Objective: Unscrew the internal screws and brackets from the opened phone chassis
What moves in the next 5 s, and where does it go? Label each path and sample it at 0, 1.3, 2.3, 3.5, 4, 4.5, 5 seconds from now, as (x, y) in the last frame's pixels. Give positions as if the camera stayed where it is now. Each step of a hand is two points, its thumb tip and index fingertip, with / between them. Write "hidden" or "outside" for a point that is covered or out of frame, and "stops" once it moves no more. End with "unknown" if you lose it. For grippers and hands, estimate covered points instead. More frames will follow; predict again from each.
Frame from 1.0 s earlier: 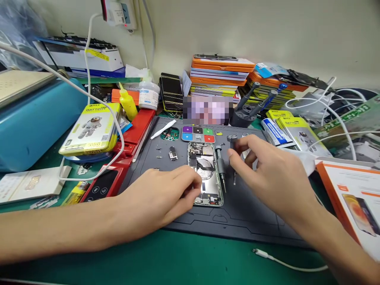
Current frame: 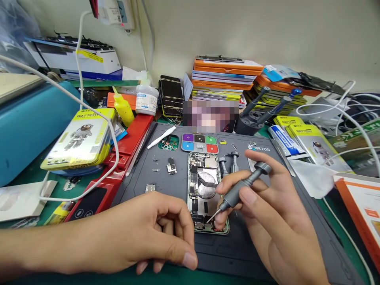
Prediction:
grey precision screwdriver: (239, 191) (257, 208) (271, 214) (280, 222) (281, 224) (287, 228) (272, 220)
left hand: (201, 265)/(189, 256) (211, 225)/(196, 256) (214, 242)/(222, 249) (212, 225)/(223, 234) (215, 235)/(214, 238) (218, 240)/(219, 241) (216, 238)/(213, 238)
right hand: (242, 181)/(247, 154) (266, 203)/(277, 169) (274, 212)/(294, 184) (271, 223)/(309, 193) (278, 223)/(314, 190) (281, 227)/(336, 202) (280, 221)/(310, 190)

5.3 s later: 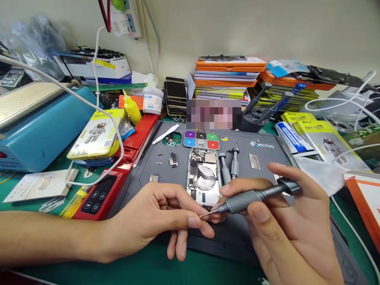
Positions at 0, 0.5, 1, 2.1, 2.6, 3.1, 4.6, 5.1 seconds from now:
grey precision screwdriver: (249, 199) (251, 200) (244, 197) (241, 197) (241, 196) (240, 191) (223, 208) (204, 200)
left hand: (205, 216)/(205, 218) (207, 222)/(204, 222) (206, 222)/(205, 225) (204, 223)/(205, 223) (205, 221)/(202, 222) (205, 214)/(206, 218) outside outside
right hand: (255, 197)/(273, 166) (260, 202)/(277, 167) (252, 190)/(262, 162) (251, 189)/(260, 158) (248, 188)/(257, 159) (247, 186)/(258, 157) (209, 213)/(203, 188) (210, 231)/(217, 191)

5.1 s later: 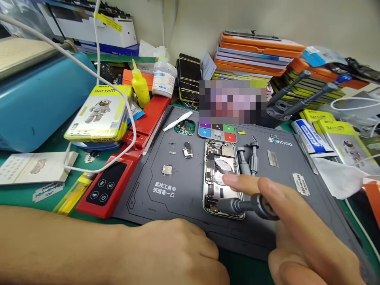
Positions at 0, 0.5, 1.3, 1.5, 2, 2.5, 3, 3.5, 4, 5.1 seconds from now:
grey precision screwdriver: (249, 206) (249, 231) (249, 224) (242, 226) (241, 225) (242, 227) (252, 222) (243, 209) (248, 213) (314, 174)
small black and silver phone component: (188, 150) (188, 150) (188, 150) (188, 153) (188, 153) (194, 178) (192, 173) (192, 173) (191, 183) (230, 204)
left hand: outside outside (186, 144)/(197, 145) (185, 148)/(196, 149) (192, 154)/(194, 155) (201, 169)/(201, 177) (197, 160)/(199, 169) (193, 151)/(196, 163) (191, 186)/(193, 177) (238, 221)/(239, 207)
right hand: (265, 246)/(269, 197) (275, 252)/(267, 222) (252, 230)/(247, 215) (237, 226)/(240, 217) (241, 228)/(246, 221) (244, 228)/(249, 228) (243, 219)/(243, 210) (240, 215)/(257, 196) (240, 219)/(258, 201) (332, 175)/(362, 136)

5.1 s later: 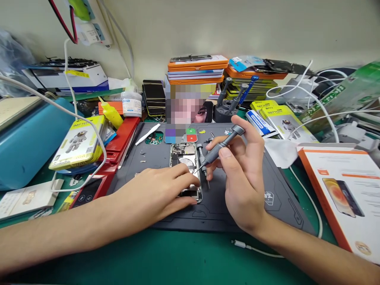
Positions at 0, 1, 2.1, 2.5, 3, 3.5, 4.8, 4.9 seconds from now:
grey precision screwdriver: (218, 150) (185, 161) (201, 157) (194, 174) (191, 174) (192, 174) (198, 167) (202, 162)
left hand: (192, 200)/(195, 190) (184, 212)/(193, 195) (180, 212)/(193, 195) (185, 215)/(185, 204) (180, 210)/(179, 211) (181, 212)/(184, 205) (181, 215)/(190, 196) (182, 215)/(192, 195)
right hand: (225, 147)/(233, 119) (188, 167)/(194, 151) (206, 154)/(207, 131) (203, 168)/(198, 143) (200, 171)/(193, 147) (202, 168)/(196, 145) (207, 163)/(204, 136) (208, 165)/(212, 130)

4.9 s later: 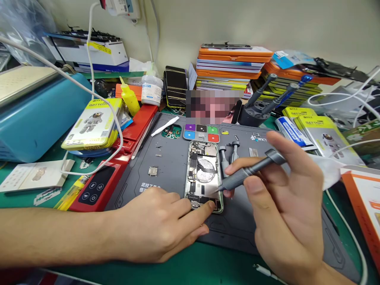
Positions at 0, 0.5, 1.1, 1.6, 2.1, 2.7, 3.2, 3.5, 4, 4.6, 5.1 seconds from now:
grey precision screwdriver: (245, 174) (217, 185) (215, 190) (210, 196) (211, 192) (210, 187) (211, 186) (216, 188) (249, 195) (240, 202) (239, 200)
left hand: (204, 229)/(215, 206) (204, 227)/(210, 208) (204, 227)/(214, 204) (205, 227)/(207, 216) (204, 229)/(212, 209) (204, 226)/(207, 213) (204, 228)/(207, 213) (203, 226)/(211, 209) (204, 223)/(213, 207) (204, 228)/(210, 209) (204, 226)/(212, 206)
right hand: (249, 179)/(270, 137) (216, 198)/(227, 167) (226, 208)/(218, 175) (231, 207)/(214, 181) (238, 205)/(219, 178) (219, 200)/(212, 170) (219, 198)/(213, 168) (221, 200)/(228, 170) (246, 204)/(277, 155) (236, 213)/(255, 168) (238, 210)/(255, 163)

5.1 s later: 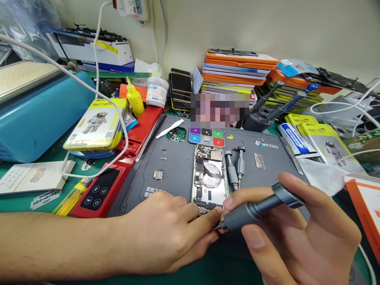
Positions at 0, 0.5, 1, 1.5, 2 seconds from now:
grey precision screwdriver: (256, 211) (254, 209) (249, 205) (250, 206) (253, 204)
right hand: (252, 219)/(278, 174) (250, 220)/(278, 173) (249, 215)/(270, 169) (249, 216)/(272, 168) (249, 214)/(271, 166)

